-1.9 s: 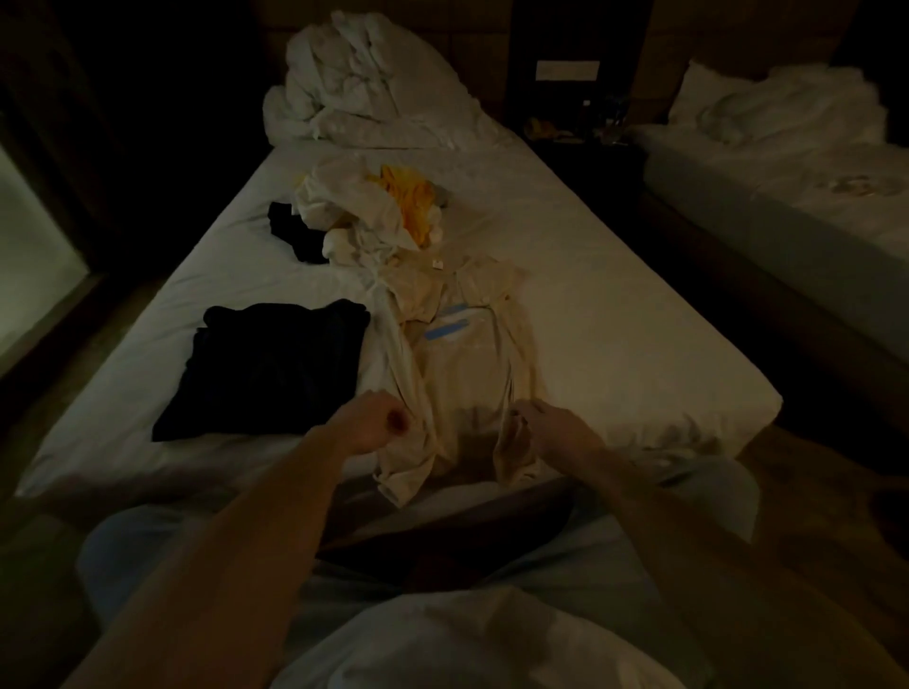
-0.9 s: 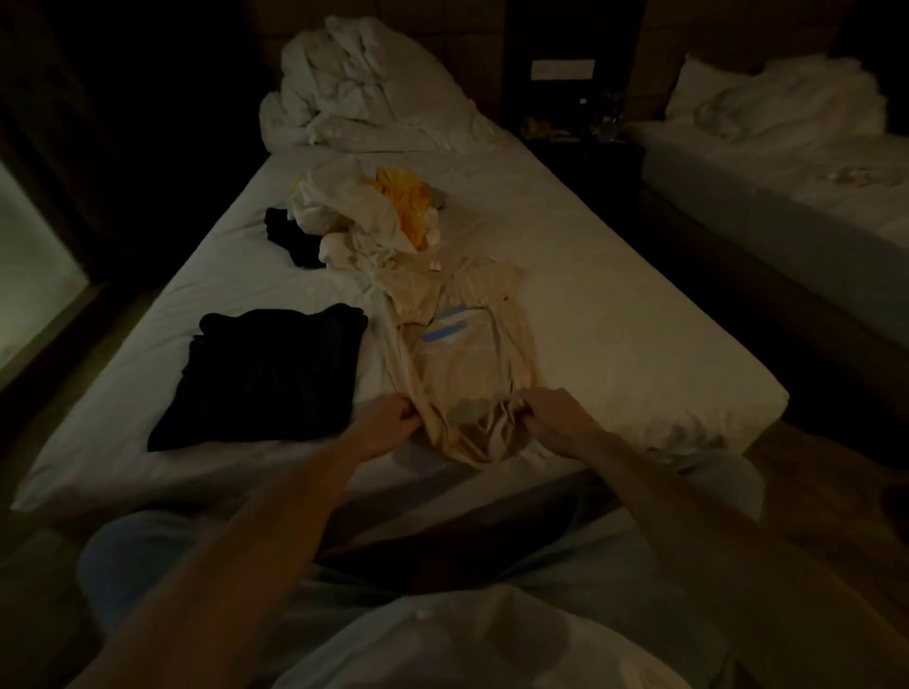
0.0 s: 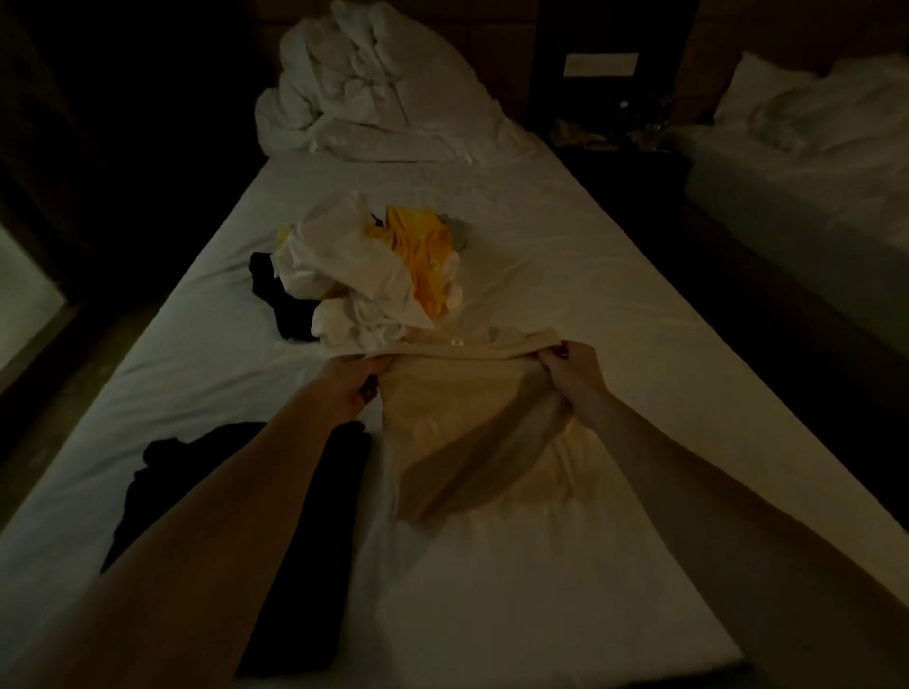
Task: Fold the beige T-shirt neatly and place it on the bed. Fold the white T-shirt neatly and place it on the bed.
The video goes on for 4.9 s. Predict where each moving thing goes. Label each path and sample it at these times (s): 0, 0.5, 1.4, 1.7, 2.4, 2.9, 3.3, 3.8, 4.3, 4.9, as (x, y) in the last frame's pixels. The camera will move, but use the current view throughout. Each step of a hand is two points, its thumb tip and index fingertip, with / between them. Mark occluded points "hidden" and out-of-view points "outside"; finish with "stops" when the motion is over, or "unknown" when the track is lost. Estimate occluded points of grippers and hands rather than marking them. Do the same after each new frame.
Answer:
beige T-shirt: (480, 423) (481, 448) (430, 378) (347, 416) (313, 523) (322, 545) stops
white T-shirt with signature logo: (345, 259) (345, 259) (345, 259) (345, 259) (345, 259) (345, 259) (345, 259) (344, 256) (339, 261) (365, 320)
left hand: (392, 355)/(389, 350) (411, 351)/(396, 349) (277, 374)/(270, 358) (52, 458)/(57, 451) (119, 452)/(121, 438) (214, 413)/(213, 384) (325, 382)/(317, 344) (354, 335)/(342, 300) (340, 310)/(333, 290) (370, 361)/(373, 348)
right hand: (534, 345)/(532, 352) (519, 344)/(533, 338) (533, 335)/(527, 329) (406, 403)/(385, 365) (329, 416)/(312, 405) (355, 394)/(358, 400) (406, 356)/(415, 320) (390, 313)/(408, 275) (367, 272)/(370, 271) (439, 346)/(450, 347)

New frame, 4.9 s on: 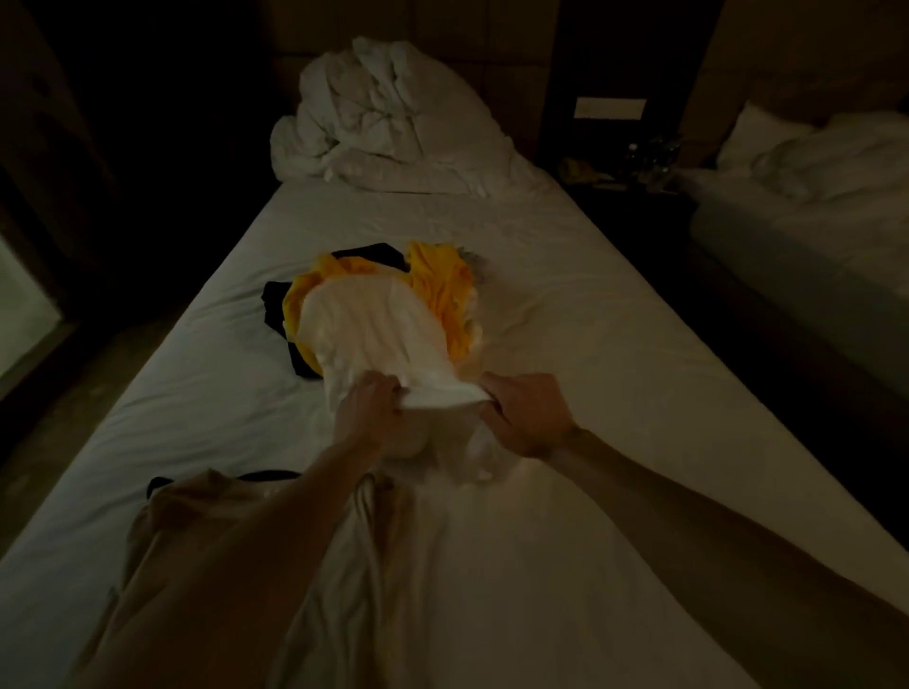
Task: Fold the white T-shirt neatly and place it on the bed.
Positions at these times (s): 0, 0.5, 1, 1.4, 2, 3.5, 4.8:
white T-shirt with signature logo: (391, 362) (495, 501) (445, 511) (445, 511) (506, 500) (488, 521) (508, 424)
left hand: (396, 406)/(398, 391) (472, 527)/(466, 498) (377, 441)/(352, 409) (368, 425)/(370, 412) (471, 493)/(470, 455) (406, 489)/(408, 487) (406, 293)/(379, 335)
right hand: (479, 400)/(488, 399) (527, 516)/(572, 513) (436, 451)/(441, 424) (431, 428)/(428, 380) (590, 497)/(564, 472) (504, 447)/(519, 422) (741, 313)/(685, 295)

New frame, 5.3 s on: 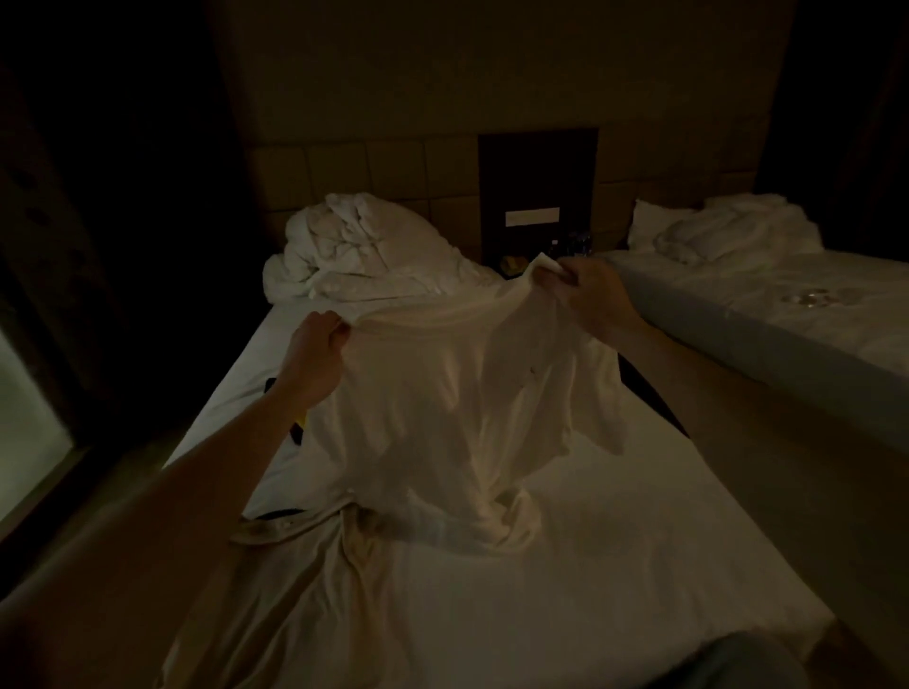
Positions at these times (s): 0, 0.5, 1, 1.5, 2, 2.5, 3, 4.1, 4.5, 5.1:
white T-shirt with signature logo: (454, 412) (426, 328) (472, 338) (446, 445) (461, 528) (459, 539) (462, 539) (476, 552) (478, 560) (480, 574)
left hand: (341, 328)/(345, 342) (273, 140)/(251, 190) outside/(234, 37) (380, 302)/(354, 320) (401, 402)/(386, 415) (337, 432)/(326, 434) (336, 432)/(330, 441) (392, 455)/(390, 454) (405, 642)/(382, 602) (416, 659)/(398, 631)
right hand: (535, 269)/(548, 293) (557, 161)/(555, 164) outside/(615, 32) (509, 289)/(509, 299) (481, 402)/(486, 402) (514, 415)/(526, 403) (532, 416)/(547, 415) (530, 495)/(524, 481) (571, 578)/(588, 552) (588, 640)/(607, 592)

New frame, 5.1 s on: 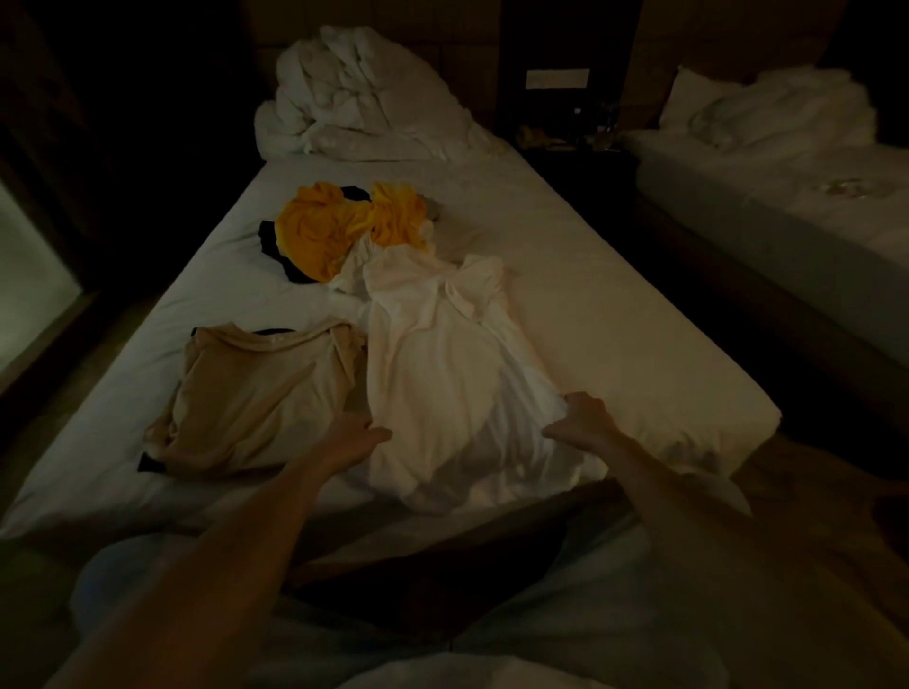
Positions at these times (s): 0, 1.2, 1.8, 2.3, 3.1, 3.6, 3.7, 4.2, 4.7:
white T-shirt with signature logo: (454, 384) (453, 378) (453, 377) (452, 370) (446, 345) (443, 348) (445, 361) (439, 331) (436, 286)
left hand: (391, 431)/(378, 415) (365, 526)/(411, 486) (431, 483)/(413, 461) (407, 457)/(416, 440) (375, 285)/(381, 292) (375, 253)/(374, 260) (381, 258)/(375, 262) (376, 237)/(374, 249) (339, 204)/(337, 232)
right hand: (540, 431)/(564, 403) (554, 479)/(532, 470) (602, 506)/(535, 462) (547, 464)/(525, 451) (498, 268)/(490, 285) (476, 256)/(481, 261) (476, 266)/(488, 273) (480, 240)/(492, 236) (498, 203)/(497, 193)

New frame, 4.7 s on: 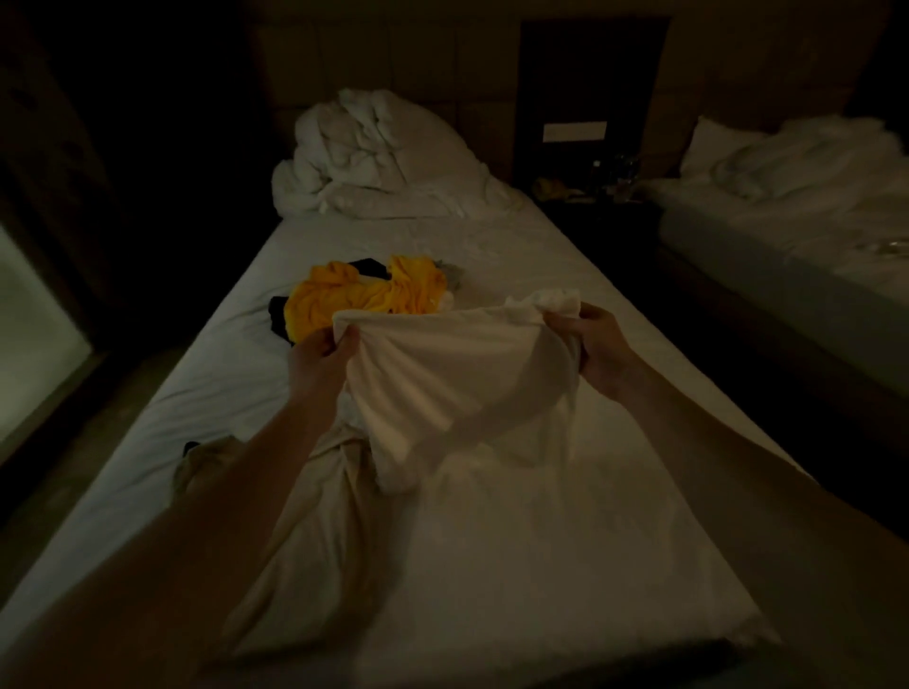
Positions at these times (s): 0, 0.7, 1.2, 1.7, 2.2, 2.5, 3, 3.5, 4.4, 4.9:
white T-shirt with signature logo: (462, 391) (265, 508) (298, 541) (303, 551) stops
white T-shirt with dark badge: (366, 345) (366, 345) (366, 345) (366, 345) (409, 379) (404, 382) (418, 393) (459, 446) (463, 518) (470, 478)
yellow T-shirt: (331, 296) (331, 296) (331, 296) (331, 296) (331, 296) (331, 296) (331, 296) (331, 296) (373, 369) (349, 382)
left hand: (354, 325)/(351, 351) (18, 407)/(19, 398) (167, 421)/(169, 417) (210, 435)/(224, 405) (362, 393)/(362, 370) (370, 383)/(360, 354) (391, 361)/(378, 381) (447, 424)/(437, 403) (411, 389)/(402, 376) (289, 371)/(284, 362)
right hand: (540, 322)/(538, 308) (364, 399)/(365, 378) (351, 415)/(358, 402) (403, 409)/(402, 397) (428, 392)/(426, 367) (421, 385)/(415, 365) (444, 381)/(457, 386) (480, 450)/(531, 466) (444, 400)/(463, 359) (490, 399)/(484, 403)

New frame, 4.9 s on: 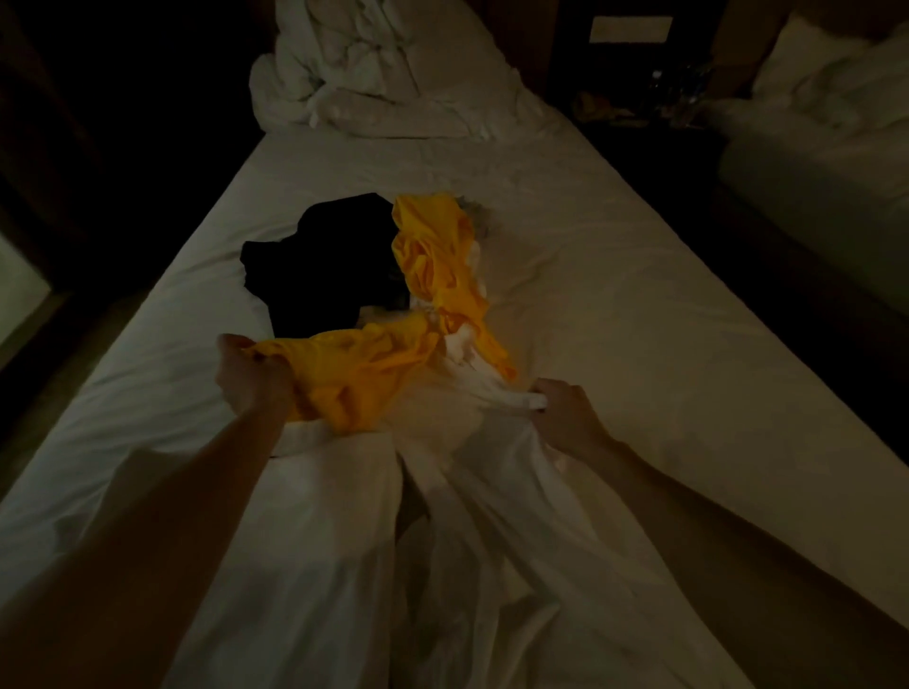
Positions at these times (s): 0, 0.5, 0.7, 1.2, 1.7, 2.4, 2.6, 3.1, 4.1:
white T-shirt with dark badge: (504, 504) (511, 499) (507, 502) (506, 484) (516, 509) (545, 554) (549, 568) (537, 588) (531, 493)
yellow T-shirt: (345, 372) (365, 390) (345, 373) (309, 365) (292, 390) stops
left hand: (259, 365)/(251, 350) (348, 381)/(363, 346) (396, 418)/(415, 368) (385, 365)/(383, 304) (454, 410)/(457, 365) (385, 417)/(403, 419) (376, 400)/(370, 376) (482, 484)/(477, 451) (514, 372)/(455, 422)
right hand: (537, 407)/(531, 413) (551, 401)/(561, 365) (484, 397)/(489, 363) (550, 402)/(540, 381) (553, 398)/(572, 375) (615, 390)/(642, 389) (640, 389)/(680, 400) (554, 539)/(558, 484) (638, 428)/(639, 385)

